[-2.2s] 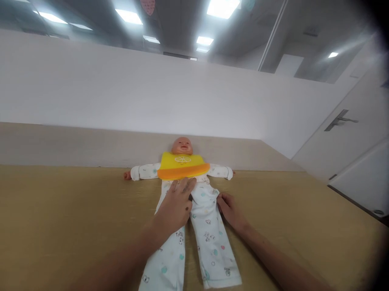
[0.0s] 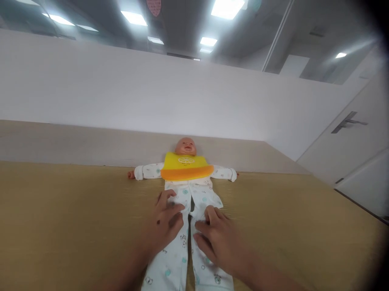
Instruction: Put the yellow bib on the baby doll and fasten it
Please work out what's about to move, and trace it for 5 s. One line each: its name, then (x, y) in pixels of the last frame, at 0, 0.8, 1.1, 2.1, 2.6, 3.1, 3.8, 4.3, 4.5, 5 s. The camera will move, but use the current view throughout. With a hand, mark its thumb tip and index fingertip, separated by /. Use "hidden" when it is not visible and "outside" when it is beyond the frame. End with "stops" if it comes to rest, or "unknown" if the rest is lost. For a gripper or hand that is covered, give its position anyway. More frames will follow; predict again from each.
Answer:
left hand: (177, 213)/(185, 210) (207, 226)/(207, 223) (201, 227)/(199, 234) unknown
right hand: (199, 235)/(202, 237) (220, 206)/(213, 202) (215, 206)/(212, 204) (214, 227)/(209, 212) (216, 277)/(216, 254) (225, 243)/(216, 234) (215, 179)/(211, 171) (229, 178)/(227, 181) (229, 179)/(227, 182) (225, 180)/(223, 183)

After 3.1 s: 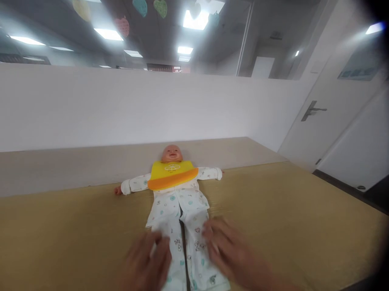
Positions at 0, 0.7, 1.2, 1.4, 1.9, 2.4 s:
right hand: (209, 241)/(200, 234) (201, 182)/(197, 174) (215, 178)/(213, 181) (215, 179)/(214, 182) (212, 181)/(210, 184) (207, 158)/(206, 157)

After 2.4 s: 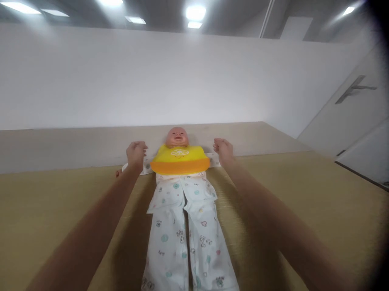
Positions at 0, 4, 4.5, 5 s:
baby doll in white pajamas: (182, 179) hidden outside (183, 289)
yellow bib with orange pocket: (180, 159) hidden outside (187, 283)

